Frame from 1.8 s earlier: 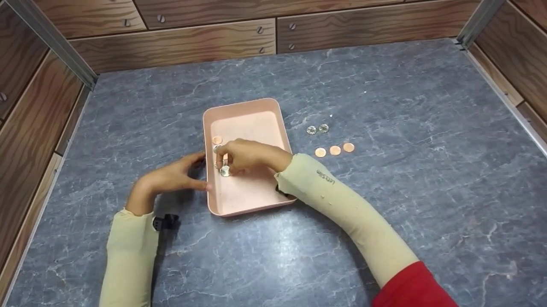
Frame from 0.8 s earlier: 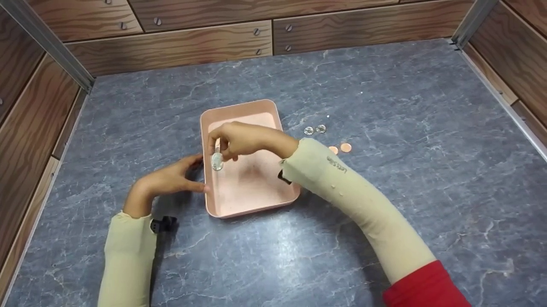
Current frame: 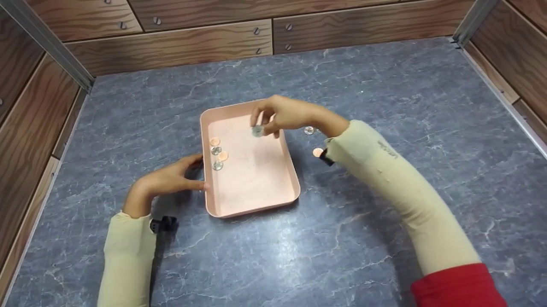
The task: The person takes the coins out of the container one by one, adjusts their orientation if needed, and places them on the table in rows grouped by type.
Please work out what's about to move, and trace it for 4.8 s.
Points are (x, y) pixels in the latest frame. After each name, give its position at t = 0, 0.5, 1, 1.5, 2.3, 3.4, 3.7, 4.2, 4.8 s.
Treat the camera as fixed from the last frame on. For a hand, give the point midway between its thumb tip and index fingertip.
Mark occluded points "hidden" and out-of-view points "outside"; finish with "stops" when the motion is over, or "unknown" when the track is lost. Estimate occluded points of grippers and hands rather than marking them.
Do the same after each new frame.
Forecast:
silver coin: (257, 130) (291, 118) (322, 118) (333, 123) stops
right hand: (267, 137) (300, 124) (330, 123) (340, 128) (341, 131) (341, 118) (324, 111) (275, 117) (239, 136)

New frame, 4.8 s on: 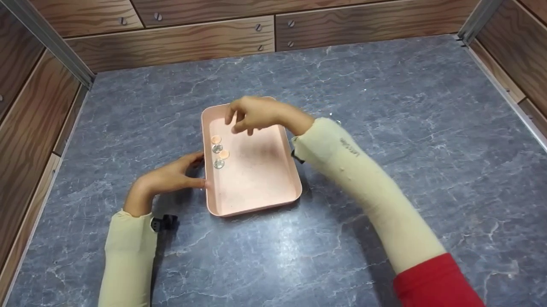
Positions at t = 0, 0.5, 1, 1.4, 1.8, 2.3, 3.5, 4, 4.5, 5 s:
silver coin: (219, 164) (219, 164) (219, 164) (219, 164) (218, 164) (217, 164) (218, 156) (223, 144) (239, 124) (267, 112)
right hand: (240, 134) (233, 151) (231, 163) (232, 167) (231, 168) (231, 168) (229, 167) (234, 148) (250, 130) (276, 118)

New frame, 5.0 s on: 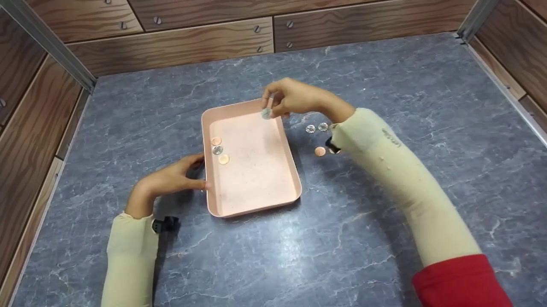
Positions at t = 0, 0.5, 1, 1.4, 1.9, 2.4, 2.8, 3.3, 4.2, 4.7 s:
silver coin: (266, 113) (305, 110) (333, 112) (343, 115) (347, 121) stops
right hand: (276, 119) (312, 116) (340, 118) (350, 120) (354, 126) (355, 128) (356, 128) (355, 120) (305, 108) (263, 120)

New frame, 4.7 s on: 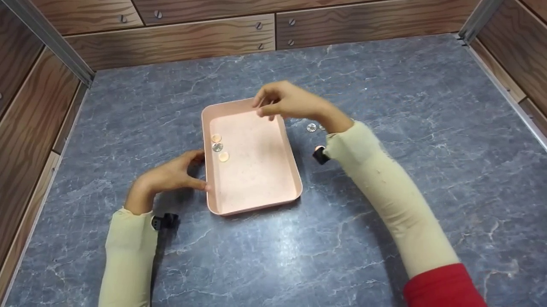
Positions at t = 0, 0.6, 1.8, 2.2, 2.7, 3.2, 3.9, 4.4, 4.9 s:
right hand: (264, 117) (239, 128) (238, 158) stops

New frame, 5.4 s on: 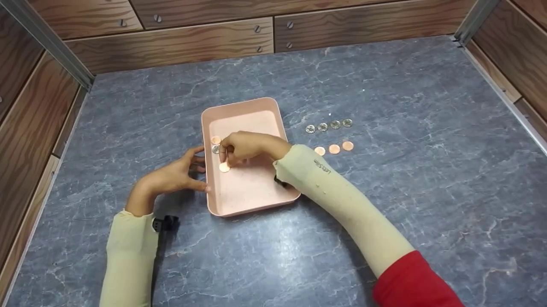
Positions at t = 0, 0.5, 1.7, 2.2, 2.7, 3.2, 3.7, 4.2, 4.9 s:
copper coin: (224, 167) (225, 166) (227, 157) (235, 133) (271, 121) (317, 117) (353, 128) (362, 140) (361, 143)
right hand: (239, 167) (237, 171) (237, 161) (246, 139) (277, 127) (322, 124) (358, 134) (365, 145) (365, 149)

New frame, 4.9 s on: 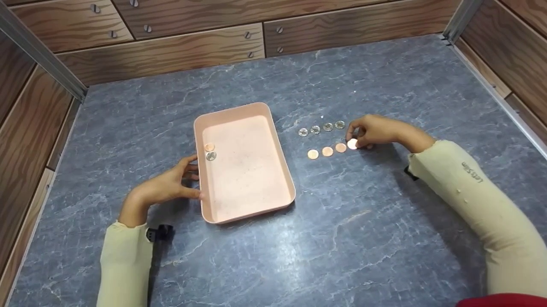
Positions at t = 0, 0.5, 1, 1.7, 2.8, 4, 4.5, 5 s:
right hand: (359, 150) (359, 151) (359, 144) (328, 120) (229, 131) (223, 157) (222, 161) (225, 163)

